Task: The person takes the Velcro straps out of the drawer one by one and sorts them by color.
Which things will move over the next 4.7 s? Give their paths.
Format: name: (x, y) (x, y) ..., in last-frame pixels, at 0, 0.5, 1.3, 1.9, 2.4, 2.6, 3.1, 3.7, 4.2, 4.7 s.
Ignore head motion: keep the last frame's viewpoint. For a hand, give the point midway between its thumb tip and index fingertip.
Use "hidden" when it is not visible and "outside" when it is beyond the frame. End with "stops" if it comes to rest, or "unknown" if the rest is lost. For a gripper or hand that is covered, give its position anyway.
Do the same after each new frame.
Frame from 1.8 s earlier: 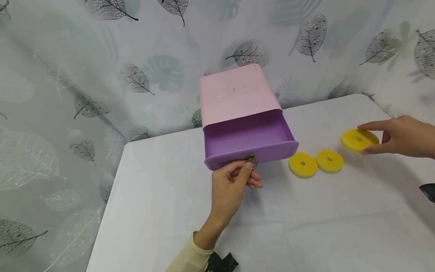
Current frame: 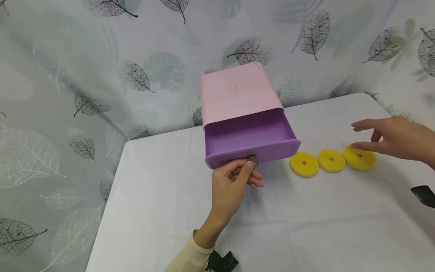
purple drawer with ring pull: (250, 140) (248, 134) (244, 124) stops
purple drawer with ring pull: hidden hidden (255, 136) (255, 136) (255, 136) (255, 136) (255, 136) (243, 137) stops
left hand: (257, 165) (256, 153) (250, 132) (246, 134) (247, 149) (248, 149) stops
right hand: (356, 140) (326, 136) (284, 150) (269, 152) (265, 152) (266, 154) (265, 155) (262, 153) (263, 148) (265, 141)

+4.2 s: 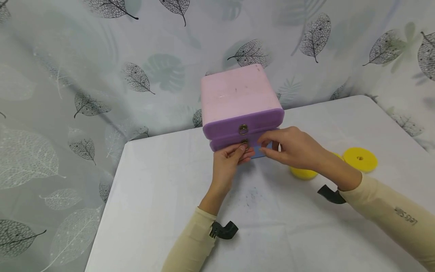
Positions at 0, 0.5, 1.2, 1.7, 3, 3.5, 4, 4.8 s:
purple drawer with ring pull: (245, 141) (245, 143) (242, 147) (242, 150) (239, 161) stops
left hand: (249, 146) (249, 147) (249, 153) (251, 158) (255, 174) stops
right hand: (263, 150) (265, 144) (263, 138) (263, 137) (263, 143) (265, 147) (263, 154) (261, 154)

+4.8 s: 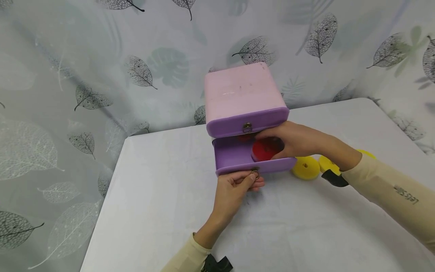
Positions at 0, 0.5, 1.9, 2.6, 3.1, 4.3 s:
large red Velcro roll: (266, 150) (267, 149) (283, 141) (315, 147) (326, 152) (318, 181)
right hand: (265, 153) (266, 150) (279, 144) (312, 149) (324, 156) (314, 183)

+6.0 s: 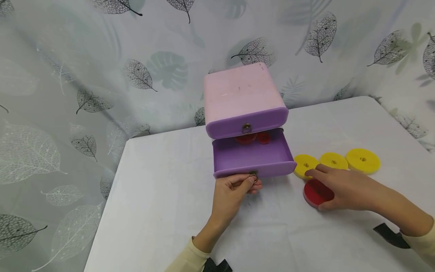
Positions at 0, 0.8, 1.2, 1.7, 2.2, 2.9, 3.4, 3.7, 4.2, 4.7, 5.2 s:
purple drawer with ring pull: (253, 156) (253, 157) (252, 157) (256, 161) stops
large red Velcro roll: (245, 140) (245, 140) (245, 140) (245, 140) (245, 140) (246, 145) (249, 150) (250, 154) (253, 158) (260, 153) (272, 148)
left hand: (258, 178) (258, 178) (258, 178) (262, 183) (264, 188) (264, 192) stops
right hand: (312, 194) (311, 195) (307, 160) (276, 150) (264, 150) (254, 147) (252, 156) (251, 161) (251, 161) (259, 156) (271, 152)

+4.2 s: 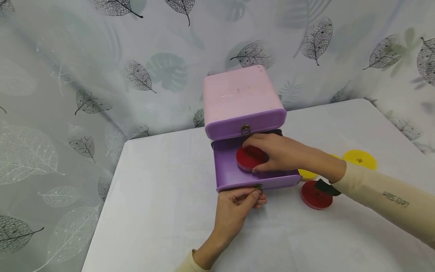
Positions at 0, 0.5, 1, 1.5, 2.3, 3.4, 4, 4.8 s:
large red Velcro roll: (252, 158) (259, 153) (271, 148) (301, 149) (335, 168) (351, 188) (348, 190) (345, 190)
right hand: (250, 161) (257, 156) (270, 152) (300, 154) (334, 171) (349, 190) (346, 193) (324, 155)

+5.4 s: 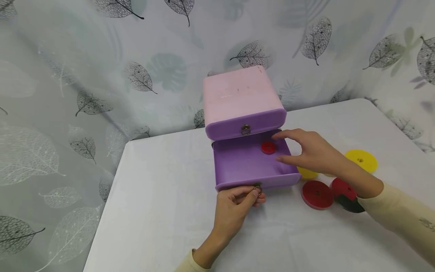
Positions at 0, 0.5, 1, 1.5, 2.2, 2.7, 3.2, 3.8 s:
small red Velcro roll: (268, 147) (268, 147) (270, 147) (270, 148) (279, 145) (287, 143) (304, 144) (336, 151)
right hand: (278, 150) (270, 150) (270, 148) (270, 148) (277, 146) (286, 145) (304, 146) (335, 150)

